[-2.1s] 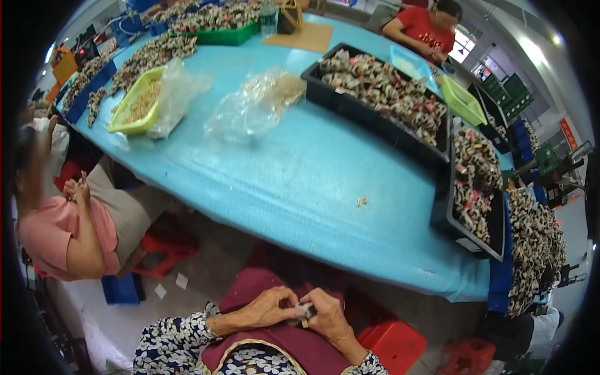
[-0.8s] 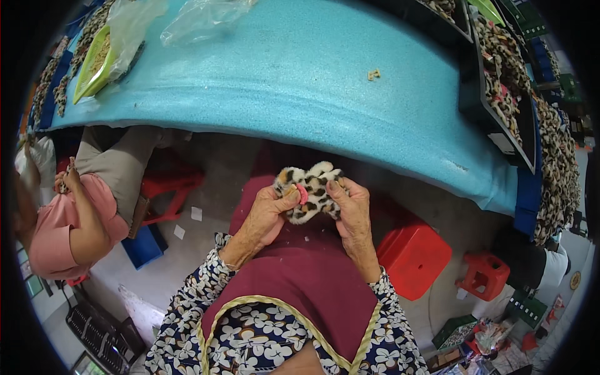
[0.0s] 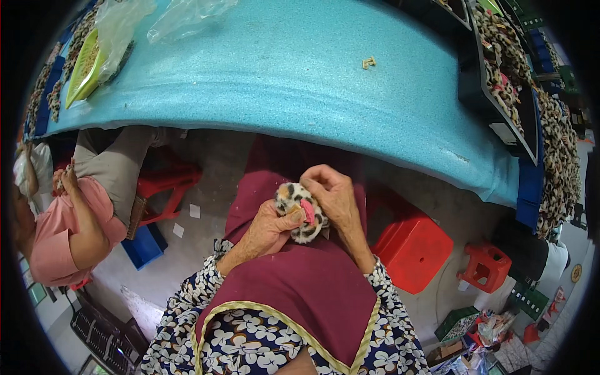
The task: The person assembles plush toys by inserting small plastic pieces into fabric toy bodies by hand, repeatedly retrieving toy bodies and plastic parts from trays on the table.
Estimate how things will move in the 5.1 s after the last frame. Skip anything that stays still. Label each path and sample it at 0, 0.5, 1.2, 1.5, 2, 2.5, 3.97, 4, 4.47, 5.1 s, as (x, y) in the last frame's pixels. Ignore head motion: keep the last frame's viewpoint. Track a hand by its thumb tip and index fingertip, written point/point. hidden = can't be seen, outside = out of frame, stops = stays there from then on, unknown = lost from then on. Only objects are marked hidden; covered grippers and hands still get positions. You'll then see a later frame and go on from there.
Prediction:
leopard-print plush toy with pink patch: (301, 212) (304, 199) (310, 203) (311, 204) (310, 208) (311, 208) (325, 224) (327, 226) (313, 224) outside
left hand: (298, 214)/(308, 198) (304, 208)/(310, 195) (310, 205)/(314, 202) (307, 200)/(313, 196) (308, 211)/(310, 206) (305, 197)/(308, 182) (325, 235)/(328, 220) (325, 238)/(329, 221) (308, 219)/(314, 206) (426, 35)/(418, 29)
right hand: (304, 180)/(304, 181) (314, 210)/(321, 205) (319, 211)/(322, 203) (318, 211)/(322, 206) (317, 212)/(321, 210) (316, 212)/(323, 213) (340, 221)/(339, 219) (341, 222)/(340, 221) (332, 207)/(329, 210) (415, 197)/(411, 193)

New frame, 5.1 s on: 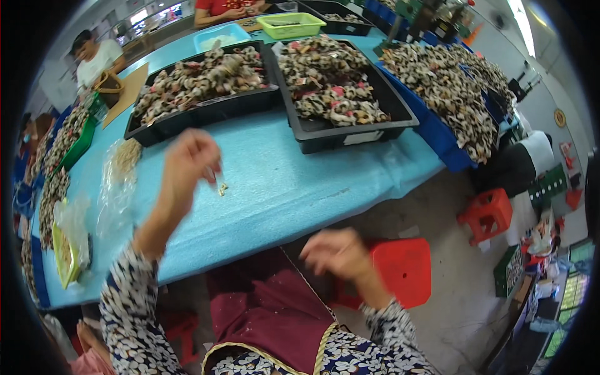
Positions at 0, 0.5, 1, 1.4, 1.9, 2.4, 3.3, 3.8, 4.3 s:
leopard-print plush toy with pink patch: hidden (339, 97) (242, 259) (237, 269) (236, 287) (235, 295) (237, 282) (251, 301) (255, 293)
left hand: (218, 150)/(216, 147) (246, 283)/(242, 278) (229, 265)/(246, 249) (229, 276)/(234, 262) (225, 291)/(236, 275) (221, 298)/(237, 279) (232, 285)/(240, 274) (252, 301)/(263, 298) (254, 296)/(259, 286)
right hand: (311, 255)/(306, 255) (349, 90)/(342, 86) (268, 255)/(261, 253) (255, 255)/(244, 249) (236, 274)/(236, 269) (229, 275)/(233, 273) (249, 278)/(255, 281) (262, 298)/(251, 294) (263, 280)/(265, 283)

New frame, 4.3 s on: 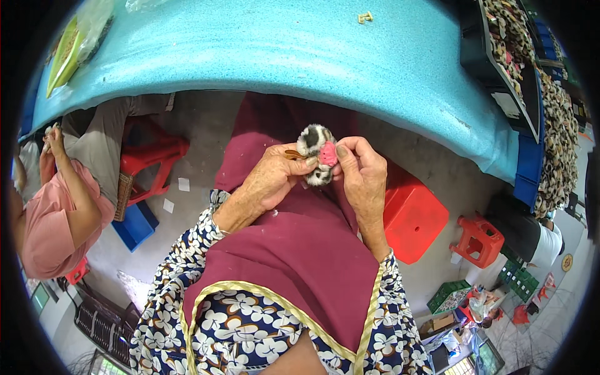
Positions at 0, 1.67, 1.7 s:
leopard-print plush toy with pink patch: (317, 155) (305, 167) (306, 167)
left hand: (315, 158)/(324, 150) (297, 153)/(307, 149) (297, 154)/(308, 150)
right hand: (340, 146)/(336, 150) (318, 125)/(313, 142) (318, 125)/(313, 143)

